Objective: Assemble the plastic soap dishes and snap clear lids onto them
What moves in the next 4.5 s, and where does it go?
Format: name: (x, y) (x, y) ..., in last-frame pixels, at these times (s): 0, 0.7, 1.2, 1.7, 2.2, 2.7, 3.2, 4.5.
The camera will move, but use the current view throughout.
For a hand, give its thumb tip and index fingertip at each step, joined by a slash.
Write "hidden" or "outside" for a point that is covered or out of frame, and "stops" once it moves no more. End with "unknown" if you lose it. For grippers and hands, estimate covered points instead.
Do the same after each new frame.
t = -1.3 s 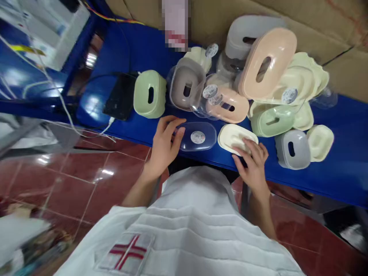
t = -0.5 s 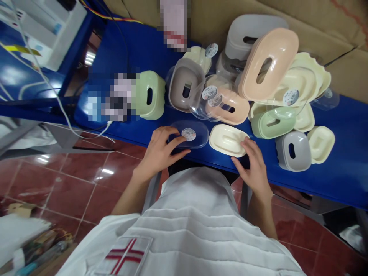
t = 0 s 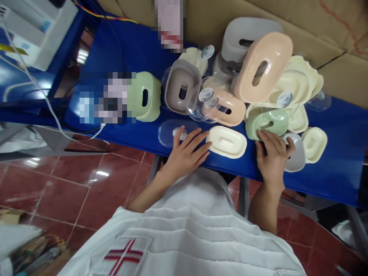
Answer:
green soap dish: (267, 124) (228, 143) (229, 143) (231, 143) (228, 145) (234, 146) (231, 145) (232, 150)
clear lid with sticker: (202, 100) (202, 100) (202, 100) (202, 100) (201, 101) (226, 149) (229, 145) (232, 148)
left hand: (206, 152)/(212, 145) (214, 154)/(223, 152) (215, 152)/(223, 151) (213, 154)/(224, 152) (205, 125)/(201, 102) (207, 162)/(222, 152) (216, 159)/(226, 150) (215, 159)/(232, 154)
right hand: (259, 142)/(258, 132) (228, 158)/(229, 145) (231, 162)/(231, 149) (235, 161)/(237, 148) (230, 161)/(231, 149) (230, 168)/(263, 152) (233, 162)/(241, 145) (238, 164)/(244, 154)

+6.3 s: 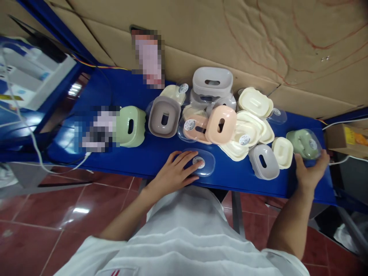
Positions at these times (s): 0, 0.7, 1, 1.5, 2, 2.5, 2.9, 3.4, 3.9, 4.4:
clear lid with sticker: (199, 163) (193, 159) (189, 159) stops
peach soap dish: (221, 124) (224, 131) (220, 163) (206, 160) (203, 159) (221, 157) (235, 121) (231, 119) stops
taupe gray soap dish: (164, 117) (164, 117) (164, 117) (166, 130) (157, 148) (158, 147) (155, 146) (156, 144) (156, 144) (157, 140)
left hand: (196, 175)/(202, 163) (189, 171)/(194, 161) (173, 158)/(177, 147) (151, 149)/(148, 144) (145, 169)/(135, 155) (162, 171)/(158, 157) (144, 161)/(143, 153) (166, 163)/(167, 156) (183, 171)/(185, 159) (179, 166)/(186, 159)
right hand: (292, 153)/(319, 148) (227, 152)/(225, 142) (225, 186)/(221, 180) (206, 177)/(206, 168) (206, 176)/(205, 166) (224, 175)/(226, 166) (236, 137)/(238, 126) (222, 148)/(218, 138) (226, 152)/(228, 140) (239, 156)/(241, 143)

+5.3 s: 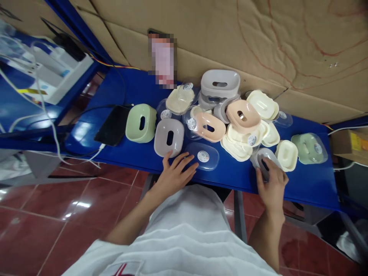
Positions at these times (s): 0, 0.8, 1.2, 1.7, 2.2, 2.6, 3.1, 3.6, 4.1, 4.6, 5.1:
clear lid with sticker: (202, 156) (200, 152) (194, 150) (205, 153) (209, 155) (209, 155) (209, 155) (209, 155) (209, 157) (187, 163) (189, 163)
taupe gray soap dish: (169, 138) (169, 138) (169, 138) (169, 138) (165, 142) (172, 160) (170, 157) (168, 158) (169, 161) (185, 163) (188, 164)
cream soap dish tray: (241, 136) (243, 133) (214, 155) (183, 176) (165, 180) (155, 167) (156, 170) (162, 160) (166, 161) hidden hidden
left hand: (193, 170)/(197, 165) (193, 164)/(197, 161) (200, 170)/(206, 169) (171, 190)/(172, 186) (155, 193)/(158, 188) (159, 175)/(156, 159) (160, 172)/(163, 160) (157, 170)/(161, 166) (163, 174)/(163, 169) (178, 175)/(181, 160) (178, 173)/(182, 160)
right hand: (258, 169)/(263, 159) (238, 145)/(238, 141) (213, 173)/(208, 172) (211, 174)/(206, 163) (182, 160)/(171, 157) (199, 174)/(186, 173) (187, 176)/(175, 167) (189, 175)/(172, 168) (215, 173)/(215, 157) (198, 180)/(189, 170) (199, 180)/(198, 166)

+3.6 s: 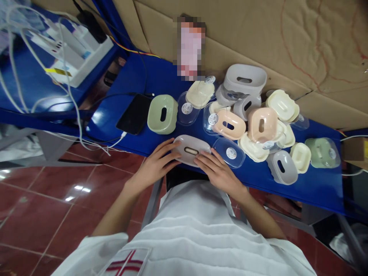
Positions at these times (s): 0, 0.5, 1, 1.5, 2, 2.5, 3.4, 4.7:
clear lid with sticker: (229, 153) (229, 153) (208, 157) (210, 157) (159, 71) (171, 79) stops
taupe gray soap dish: (192, 150) (193, 154) (207, 157) (209, 158) (159, 76) (170, 83) stops
green soap dish: (163, 114) (163, 114) (163, 114) (163, 114) (163, 114) (163, 114) (198, 153) (210, 152)
clear lid with sticker: (213, 119) (213, 119) (213, 119) (213, 119) (213, 119) (213, 119) (225, 126) (218, 118)
left hand: (177, 161)/(182, 158) (182, 166)/(184, 161) (197, 168)/(203, 154) (196, 166)/(203, 154) (159, 92)/(140, 67) (162, 81)/(154, 70) (183, 166)/(196, 165) (206, 164)/(210, 160)
right hand: (207, 169)/(191, 161) (231, 169)/(234, 154) (214, 174)/(211, 164) (215, 175)/(220, 161) (222, 169)/(225, 154) (221, 168)/(220, 156) (220, 145)/(225, 132) (260, 144)/(270, 130)

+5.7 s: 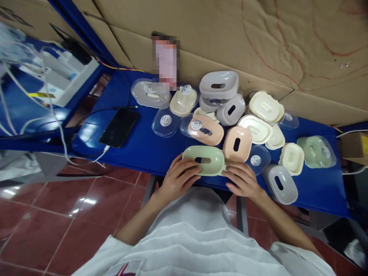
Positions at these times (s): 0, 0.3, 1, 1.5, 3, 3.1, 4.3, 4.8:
green soap dish: (204, 160) (217, 159) (217, 164) (210, 167) (203, 167) (188, 161) (154, 121) (154, 121)
clear lid with sticker: (166, 123) (166, 123) (166, 123) (167, 122) (203, 165) (187, 160) (153, 118) (153, 118)
peach soap dish: (206, 130) (206, 130) (206, 130) (206, 130) (206, 130) (206, 130) (225, 150) (242, 143)
clear lid with sticker: (196, 125) (196, 125) (196, 125) (196, 125) (196, 125) (196, 125) (197, 133) (208, 139)
left hand: (199, 175)/(202, 171) (211, 175)/(217, 169) (209, 177)/(217, 173) (174, 133)/(164, 116) (195, 178)/(202, 166) (181, 172)/(186, 160) (190, 145)/(191, 135) (193, 132)/(205, 121)
right hand: (225, 183)/(221, 174) (230, 173)/(228, 159) (226, 178)/(224, 167) (217, 182)/(213, 174) (219, 182)/(220, 170) (220, 179)/(223, 168) (233, 169)/(228, 163) (229, 161)/(227, 149)

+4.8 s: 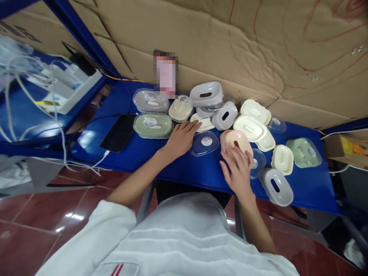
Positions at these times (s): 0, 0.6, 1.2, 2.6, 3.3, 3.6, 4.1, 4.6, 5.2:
peach soap dish: (236, 146) (242, 147) (236, 145) (175, 163) (187, 163) (185, 163) (150, 156) (147, 148) (147, 149)
clear lid with sticker: (205, 143) (211, 154) (213, 152) (221, 162) (186, 160) (184, 160) (149, 153) (145, 146) (144, 146)
cream soap dish tray: (202, 123) (190, 138) (182, 168) (173, 164) hidden hidden hidden hidden hidden
cream soap dish tray: (181, 109) (181, 109) (181, 109) (181, 109) (181, 109) (181, 109) (180, 109) (193, 140) (200, 163)
left hand: (191, 136)/(202, 126) (184, 154)/(187, 149) (170, 181)/(170, 177) (166, 175)/(166, 168) (178, 174)/(181, 157) (175, 174)/(178, 160) (146, 170)/(140, 155) (145, 164)/(135, 150) (192, 174)/(193, 168)
right hand: (225, 163)/(222, 151) (214, 165)/(214, 155) (231, 161)/(230, 154) (211, 177)/(221, 173) (193, 180)/(188, 165) (192, 179)/(183, 165) (178, 130)/(177, 117) (199, 156)/(203, 151) (203, 136)/(195, 129)

